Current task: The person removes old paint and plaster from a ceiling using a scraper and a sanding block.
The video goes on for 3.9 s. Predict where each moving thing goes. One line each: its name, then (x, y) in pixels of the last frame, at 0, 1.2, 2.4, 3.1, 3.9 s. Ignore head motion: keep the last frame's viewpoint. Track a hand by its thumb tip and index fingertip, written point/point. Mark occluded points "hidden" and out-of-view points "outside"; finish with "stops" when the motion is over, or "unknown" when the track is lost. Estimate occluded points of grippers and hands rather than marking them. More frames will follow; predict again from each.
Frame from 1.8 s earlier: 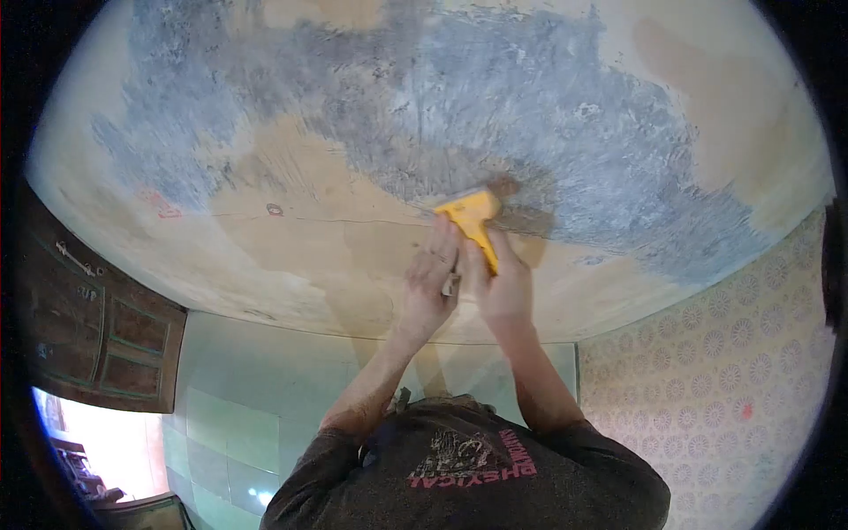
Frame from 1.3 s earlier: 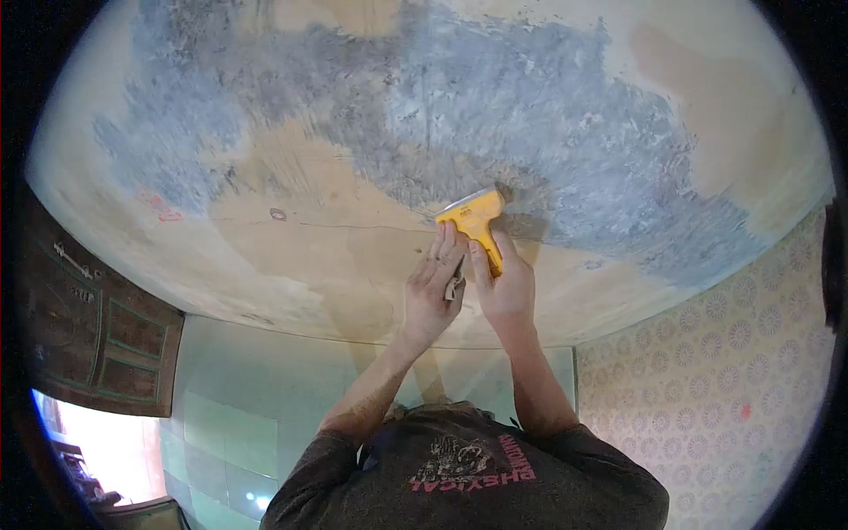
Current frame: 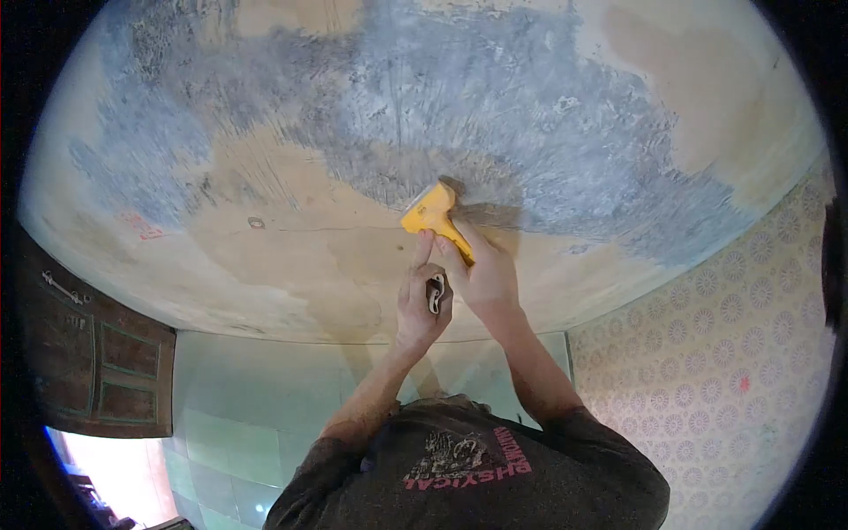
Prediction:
yellow paint scraper: (436, 215) (475, 223) (531, 235) (522, 238) (450, 229)
folded piece of sandpaper: (436, 293) (466, 291) (514, 294) (524, 289) (440, 294)
left hand: (442, 286)/(439, 270) (470, 287)/(471, 271) (520, 290)/(521, 279) (524, 288)/(525, 276) (443, 284)/(439, 273)
right hand: (453, 246)/(461, 226) (483, 246)/(489, 230) (539, 259)/(546, 247) (530, 262)/(532, 255) (450, 256)/(443, 250)

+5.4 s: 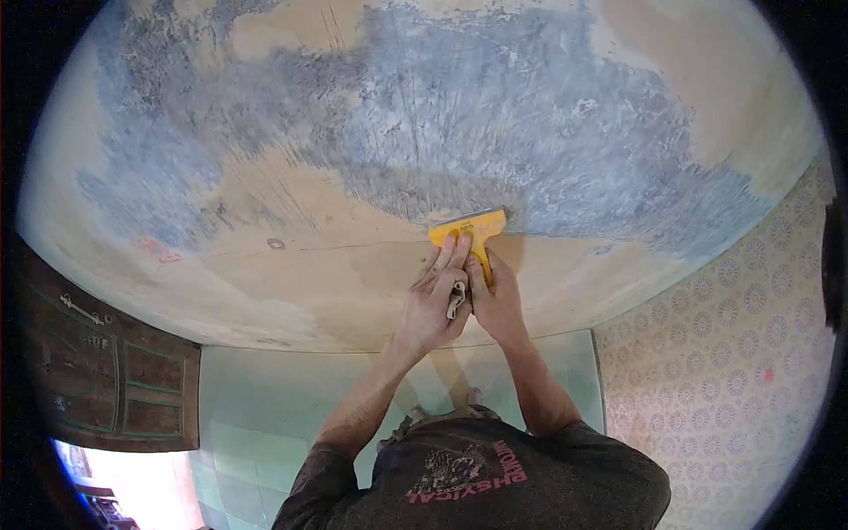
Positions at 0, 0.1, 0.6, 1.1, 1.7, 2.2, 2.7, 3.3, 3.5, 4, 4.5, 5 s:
yellow paint scraper: (473, 235) (472, 235) (460, 236) (476, 233) (465, 236) (480, 238) (476, 237) (496, 238) (497, 237) (482, 228) (517, 227) (483, 220)
folded piece of sandpaper: (456, 299) (453, 300) (436, 284) (452, 302) (427, 293) (444, 306) (439, 299) (463, 305) (470, 300) (453, 284) (488, 304) (466, 299)
left hand: (461, 292)/(461, 280) (458, 291)/(458, 280) (437, 281)/(442, 266) (461, 296)/(459, 287) (427, 294)/(437, 276) (451, 301)/(466, 268) (447, 294)/(448, 285) (468, 298)/(473, 288) (477, 292)/(478, 284) (456, 280)/(462, 274) (496, 292)/(494, 290) (475, 285)/(474, 282)
right hand: (472, 257)/(469, 260) (468, 260)/(464, 263) (451, 260)/(433, 245) (475, 262)/(471, 263) (455, 261)/(437, 262) (477, 264)/(469, 272) (468, 262)/(456, 263) (491, 268)/(482, 269) (491, 263)/(489, 266) (471, 258)/(453, 242) (521, 253)/(525, 249) (495, 252)/(506, 242)

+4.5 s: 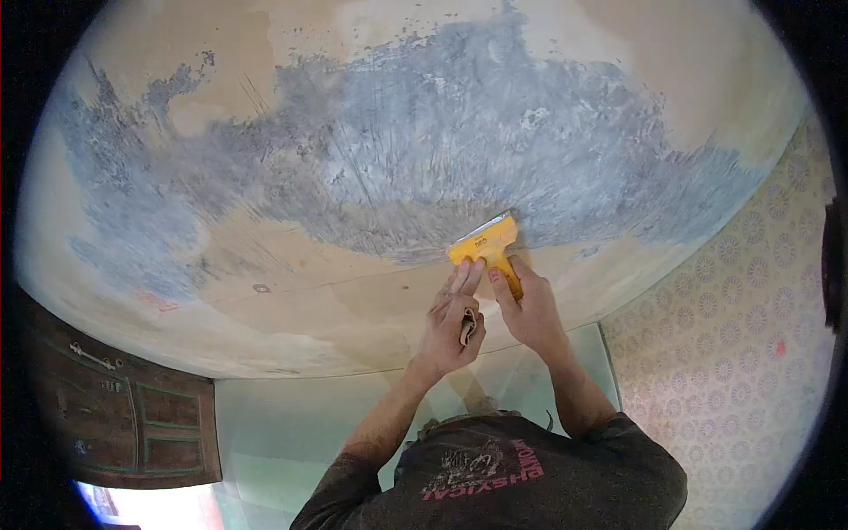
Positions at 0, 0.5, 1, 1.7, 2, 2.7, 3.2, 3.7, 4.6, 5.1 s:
yellow paint scraper: (489, 246) (453, 244) (475, 242) (471, 240) (464, 243) (457, 253) (458, 252) (445, 268) (447, 265) (460, 248)
folded piece of sandpaper: (468, 327) (444, 325) (456, 322) (465, 323) (457, 321) (439, 320) (427, 323) (408, 328) (412, 322) (432, 319)
left hand: (475, 314)/(472, 313) (453, 310)/(450, 308) (465, 311)/(462, 306) (474, 314)/(467, 308) (460, 312)/(456, 305) (445, 304)/(443, 300) (432, 313)/(432, 311) (411, 320)/(423, 273) (418, 317)/(427, 294) (437, 307)/(433, 306)
right hand: (495, 274)/(501, 268) (466, 277)/(479, 264) (479, 270)/(493, 261) (478, 266)/(492, 258) (461, 269)/(474, 261) (451, 273)/(448, 269) (458, 278)/(455, 281) (437, 293)/(423, 285) (438, 293)/(426, 281) (456, 277)/(465, 261)

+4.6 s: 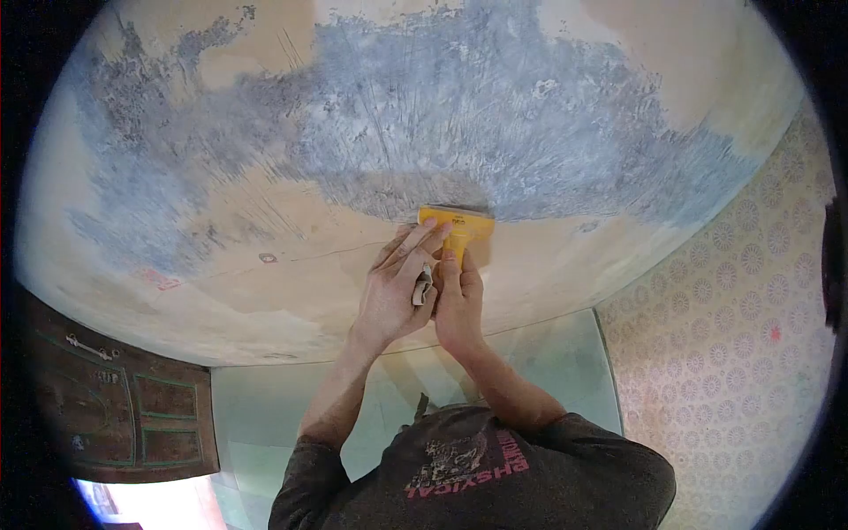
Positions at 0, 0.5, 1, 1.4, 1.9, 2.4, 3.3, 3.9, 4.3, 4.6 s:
yellow paint scraper: (457, 229) (470, 214) (478, 223) (474, 209) (465, 209) (478, 203) (463, 218) (480, 217) (473, 219) (470, 218)
folded piece of sandpaper: (423, 285) (442, 282) (459, 293) (460, 283) (465, 288) (474, 280) (469, 289) (481, 285) (473, 290) (473, 285)
left hand: (429, 281)/(438, 256) (447, 271)/(444, 268) (462, 285)/(465, 260) (463, 275)/(458, 268) (473, 276)/(469, 267) (480, 273)/(474, 266) (473, 277)/(469, 271) (488, 278)/(483, 269) (480, 281)/(473, 272) (478, 277)/(472, 271)
right hand: (448, 257)/(435, 246) (466, 241)/(474, 228) (479, 246)/(482, 243) (482, 235)/(489, 226) (475, 231)/(485, 218) (489, 227)/(501, 213) (471, 242)/(481, 224) (490, 242)/(498, 224) stops

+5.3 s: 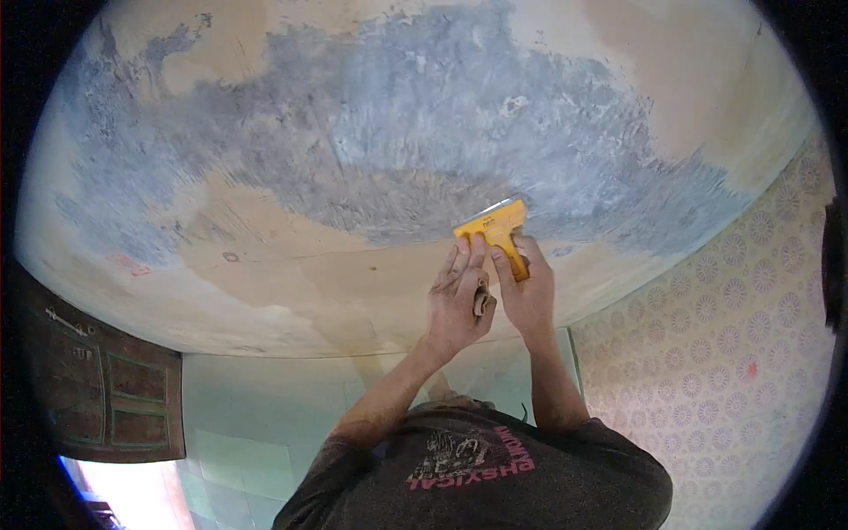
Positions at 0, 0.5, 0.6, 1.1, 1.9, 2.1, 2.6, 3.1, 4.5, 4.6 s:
yellow paint scraper: (496, 229) (500, 244) (504, 243) (496, 234) (493, 233) (462, 230) (469, 237) (459, 241) (458, 236) (460, 244)
folded piece of sandpaper: (481, 298) (478, 307) (474, 293) (480, 299) (478, 302) (459, 301) (463, 306) (457, 307) (435, 302) (438, 310)
left hand: (483, 292)/(482, 281) (478, 290)/(478, 286) (480, 276)/(478, 271) (483, 288)/(483, 281) (479, 290)/(480, 284) (463, 288)/(460, 283) (468, 292)/(466, 289) (462, 294)/(460, 294) (439, 295)/(439, 289) (440, 299)/(440, 294)
right hand: (497, 252)/(507, 240) (496, 261)/(498, 259) (492, 261)/(497, 255) (491, 257)/(498, 246) (493, 256)/(502, 241) (473, 258)/(484, 239) (475, 263)/(485, 243) (463, 265)/(474, 250) (452, 261)/(455, 256) (451, 266)/(455, 259)

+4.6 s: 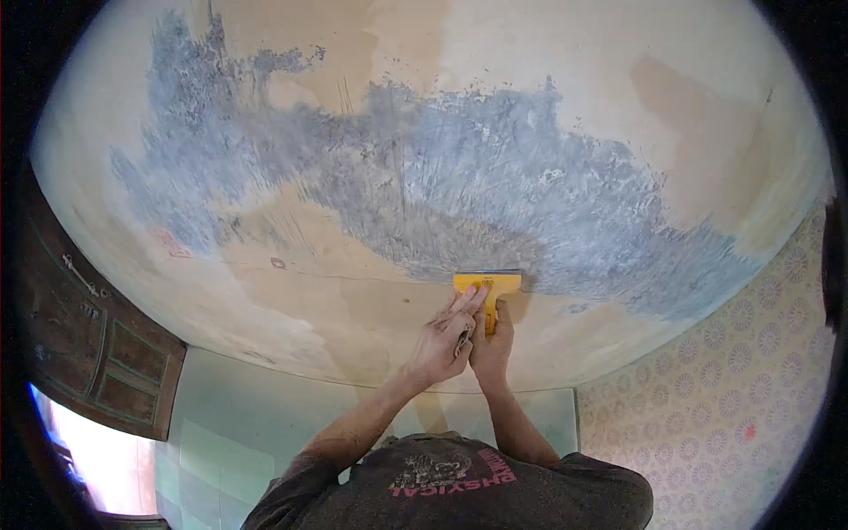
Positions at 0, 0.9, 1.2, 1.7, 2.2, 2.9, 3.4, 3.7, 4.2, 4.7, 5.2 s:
yellow paint scraper: (489, 289) (448, 280) (441, 294) (433, 284) (437, 293) (404, 393) (409, 390) (391, 370) (349, 291) (345, 264) (335, 263)
folded piece of sandpaper: (462, 343) (428, 338) (420, 345) (411, 334) (414, 335) (380, 415) (377, 408) (373, 399) (324, 324) (319, 294) (304, 275)
left hand: (465, 334)/(466, 330) (435, 328)/(437, 323) (423, 332)/(424, 325) (420, 321)/(413, 321) (422, 327)/(417, 323) (382, 396)/(382, 407) (391, 402)/(391, 408) (385, 384)/(390, 389) (339, 304)/(358, 315) (328, 270)/(348, 290) (320, 258)/(332, 256)
right hand: (479, 307)/(482, 302) (445, 306)/(453, 289) (435, 312)/(446, 299) (428, 309)/(438, 294) (433, 312)/(435, 301) (404, 406)/(398, 419) (412, 406)/(410, 417) (400, 394)/(391, 397) (351, 319)/(343, 319) (342, 288)/(347, 287) (324, 277)/(309, 280)

